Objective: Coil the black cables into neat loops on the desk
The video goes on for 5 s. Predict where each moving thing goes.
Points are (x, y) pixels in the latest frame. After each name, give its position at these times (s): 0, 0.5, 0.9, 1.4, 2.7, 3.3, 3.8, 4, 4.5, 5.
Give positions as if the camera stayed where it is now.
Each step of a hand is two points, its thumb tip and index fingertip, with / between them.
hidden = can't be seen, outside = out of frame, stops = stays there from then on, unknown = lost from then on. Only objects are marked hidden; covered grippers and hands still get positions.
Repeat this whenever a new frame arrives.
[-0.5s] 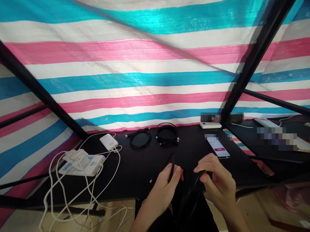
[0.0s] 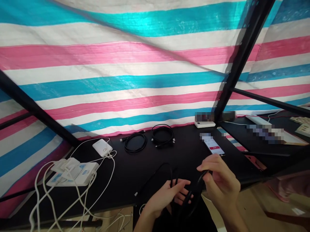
long black cable: (189, 193) (176, 187) (177, 185) (179, 186) (191, 195) (182, 177) (177, 181) (182, 186) (183, 183) (180, 183)
left hand: (186, 180)/(190, 184) (192, 197)/(188, 187) (179, 194)/(182, 194) (155, 175)/(161, 203) (146, 170)/(158, 172) (176, 180)/(181, 184) (164, 177)/(170, 184) (170, 181)/(170, 172) (175, 184)/(165, 198) (178, 192)/(168, 199)
right hand: (201, 169)/(197, 172) (184, 180)/(183, 181) (187, 178)/(183, 163) (197, 176)/(189, 175) (213, 177)/(211, 181) (187, 174)/(188, 164) (188, 160)/(191, 178) (192, 164)/(206, 187) (190, 178)/(183, 176) (189, 171)/(187, 173)

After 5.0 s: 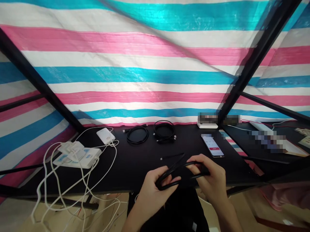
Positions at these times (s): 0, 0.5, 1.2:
long black cable: (180, 173) (168, 166) (162, 156)
left hand: (178, 181)/(167, 186) (150, 161)/(146, 167) (150, 146)/(145, 164)
right hand: (189, 163)/(188, 165) (190, 165)/(199, 184) (177, 148)/(177, 146)

